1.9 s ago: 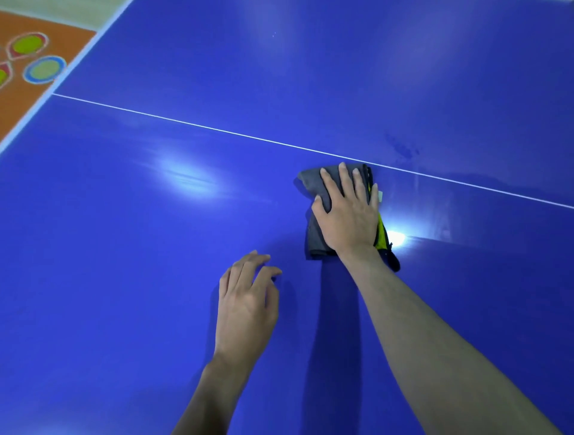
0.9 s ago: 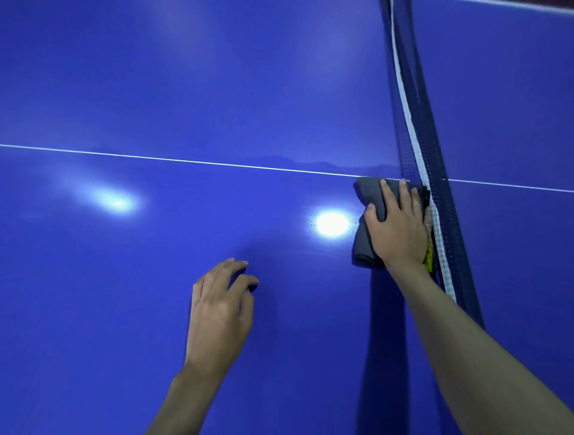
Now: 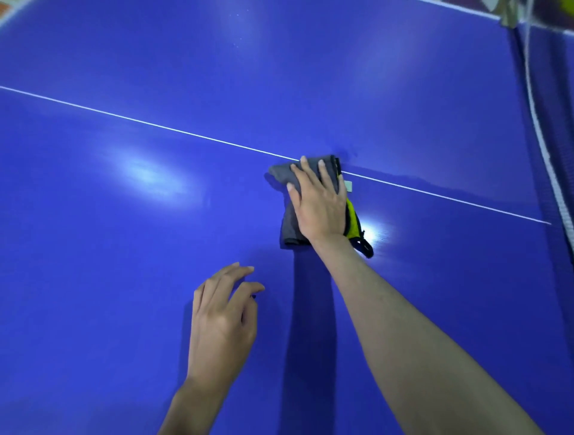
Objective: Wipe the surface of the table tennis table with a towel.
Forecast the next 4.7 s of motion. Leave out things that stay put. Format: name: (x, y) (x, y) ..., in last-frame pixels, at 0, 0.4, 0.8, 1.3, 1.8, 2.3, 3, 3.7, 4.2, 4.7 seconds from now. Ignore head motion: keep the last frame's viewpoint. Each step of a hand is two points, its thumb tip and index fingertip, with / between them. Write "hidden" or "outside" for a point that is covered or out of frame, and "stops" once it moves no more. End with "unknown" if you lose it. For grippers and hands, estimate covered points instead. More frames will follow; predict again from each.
gray and yellow towel: (316, 204) (232, 279) outside outside outside hidden outside outside outside outside
left hand: (240, 297)/(255, 292) (123, 338)/(148, 328) outside outside unknown
right hand: (293, 185)/(297, 167) (204, 261)/(203, 243) (136, 429)/(132, 398) outside outside unknown

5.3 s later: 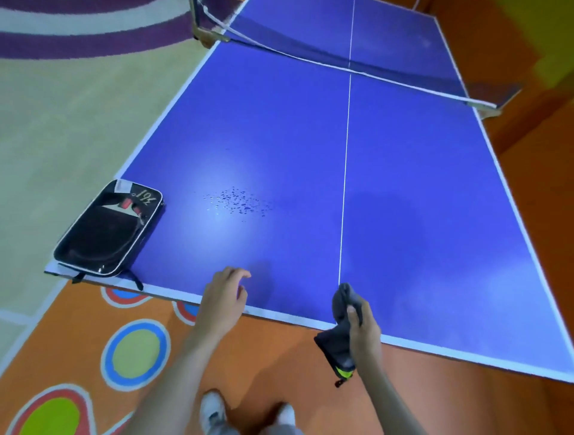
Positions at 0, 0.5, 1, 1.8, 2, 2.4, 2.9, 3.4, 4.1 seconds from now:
gray and yellow towel: (342, 333) (327, 311) (328, 303) (262, 284) (304, 288) (323, 290) (236, 275) (270, 257) (280, 238)
left hand: (240, 290)/(247, 278) (235, 242)/(234, 235) (235, 240)/(230, 232) (225, 240)/(231, 233) (226, 240)/(230, 234) (227, 238)/(229, 233) (199, 226)/(205, 221) (215, 212)/(215, 206) (212, 211)/(212, 202)
right hand: (353, 312)/(346, 298) (321, 298)/(323, 285) (313, 291)/(322, 270) (245, 270)/(254, 251) (289, 273)/(303, 256) (309, 275)/(321, 258) (223, 258)/(238, 241) (255, 244)/(264, 227) (268, 225)/(279, 210)

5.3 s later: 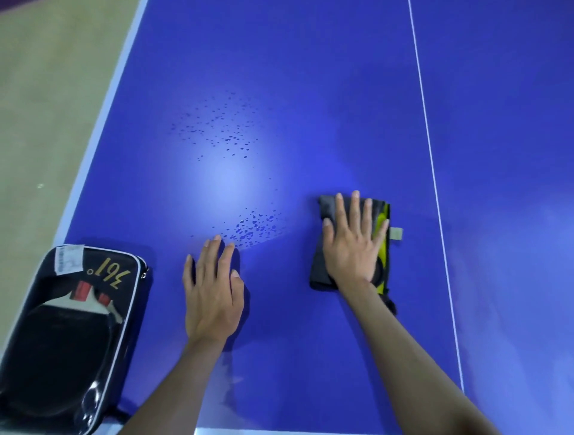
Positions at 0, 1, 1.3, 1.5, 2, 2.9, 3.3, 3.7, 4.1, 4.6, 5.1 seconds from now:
gray and yellow towel: (352, 246) (421, 233) (415, 232) (413, 230) (292, 192) (413, 167) (290, 145) (329, 138) (404, 128) (344, 123) (205, 117)
left hand: (228, 271)/(225, 247) (233, 269)/(227, 248) (240, 270)/(233, 245) (241, 269)/(230, 244) (224, 139)/(220, 128) (231, 141)/(222, 132) (229, 141)/(223, 132) (229, 141)/(223, 133) (230, 142)/(223, 134) (232, 144)/(225, 134) (125, 138)/(123, 120)
right hand: (329, 222)/(344, 198) (400, 212)/(413, 188) (396, 211)/(411, 188) (394, 210)/(410, 188) (268, 170)/(280, 147) (392, 150)/(407, 130) (267, 124)/(278, 104) (308, 120)/(316, 102) (387, 108)/(401, 94) (326, 105)/(338, 86) (176, 99)/(187, 78)

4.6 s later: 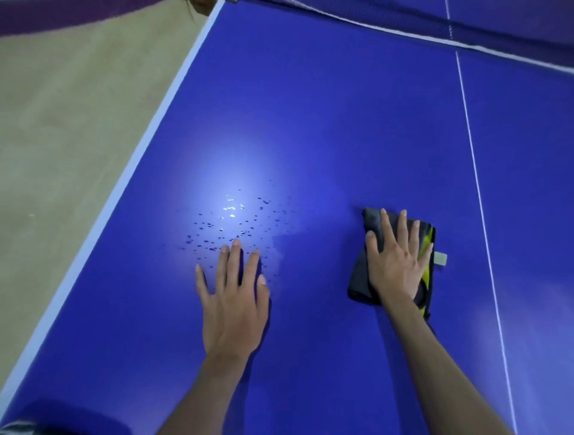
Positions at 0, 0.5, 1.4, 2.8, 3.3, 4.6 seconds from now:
gray and yellow towel: (394, 259) (230, 229) (249, 262) (237, 325) (230, 335) outside
left hand: (257, 278)/(249, 256) (124, 261)/(127, 238) (48, 284)/(58, 268) (36, 320)/(51, 296) (15, 331)/(34, 298) outside
right hand: (374, 234)/(390, 212) (197, 205)/(215, 180) (222, 237)/(238, 212) (195, 308)/(225, 275) (193, 311)/(227, 281) outside/(232, 413)

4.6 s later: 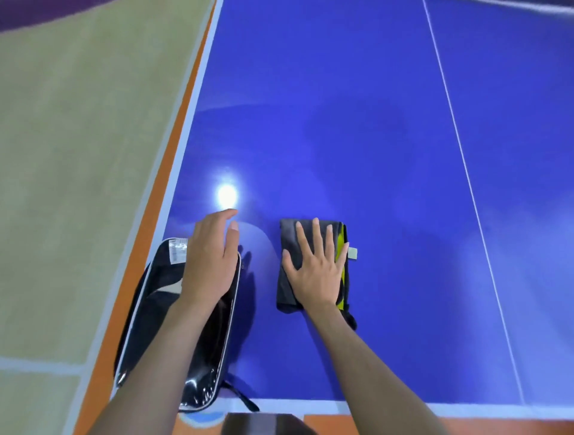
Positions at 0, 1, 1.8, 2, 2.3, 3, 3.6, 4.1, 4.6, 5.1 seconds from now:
gray and yellow towel: (313, 266) (312, 374) (313, 372) (313, 372) (313, 372) (313, 372) (313, 372) (313, 372) (311, 374) (312, 360)
black paddle case: (181, 325) (181, 325) (198, 317) (196, 316) (206, 303) (395, 311) (459, 331) (458, 323) stops
left hand: (231, 224)/(235, 215) (193, 349)/(192, 323) (159, 307)/(150, 290) (152, 300)/(148, 287) (157, 288)/(153, 277) (373, 294)/(369, 286) (451, 322)/(439, 306) (393, 309)/(392, 293) (241, 302)/(247, 283) (175, 287)/(176, 266)
right hand: (289, 253)/(303, 226) (283, 349)/(291, 316) (200, 319)/(211, 305) (203, 312)/(207, 303) (222, 300)/(226, 282) (465, 314)/(449, 295) (524, 334)/(520, 317) (453, 328)/(451, 304) (305, 350)/(298, 328) (284, 340)/(295, 308)

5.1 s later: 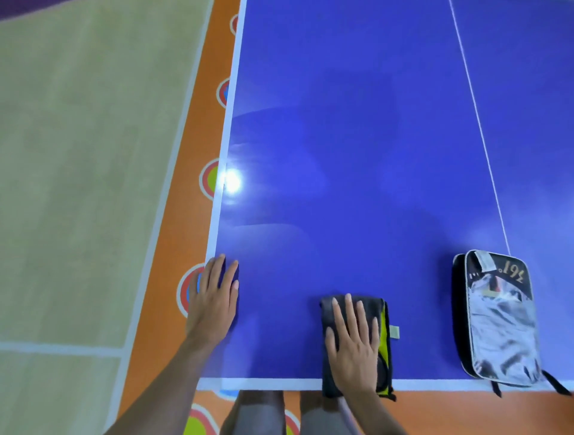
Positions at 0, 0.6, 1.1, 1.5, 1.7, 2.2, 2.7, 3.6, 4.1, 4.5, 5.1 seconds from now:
gray and yellow towel: (356, 346) (281, 242) (244, 234) (350, 274) (382, 303) (265, 276) (256, 291) (268, 345) (359, 353) (341, 356) (222, 362)
left hand: (232, 285)/(230, 266) (229, 286)/(227, 264) (213, 281)/(212, 264) (218, 299)/(210, 282) (213, 324)/(205, 304) (202, 326)/(201, 303) (202, 327)/(199, 309) (198, 331)/(195, 307) (201, 356)/(192, 327) (204, 353)/(192, 324) (164, 339)/(170, 319)
right hand: (331, 330)/(339, 302) (259, 225)/(272, 203) (221, 226)/(232, 200) (328, 261)/(341, 238) (361, 289)/(376, 265) (240, 261)/(248, 236) (231, 284)/(236, 258) (240, 335)/(247, 306) (337, 343)/(351, 314) (320, 342)/(335, 315) (193, 352)/(203, 321)

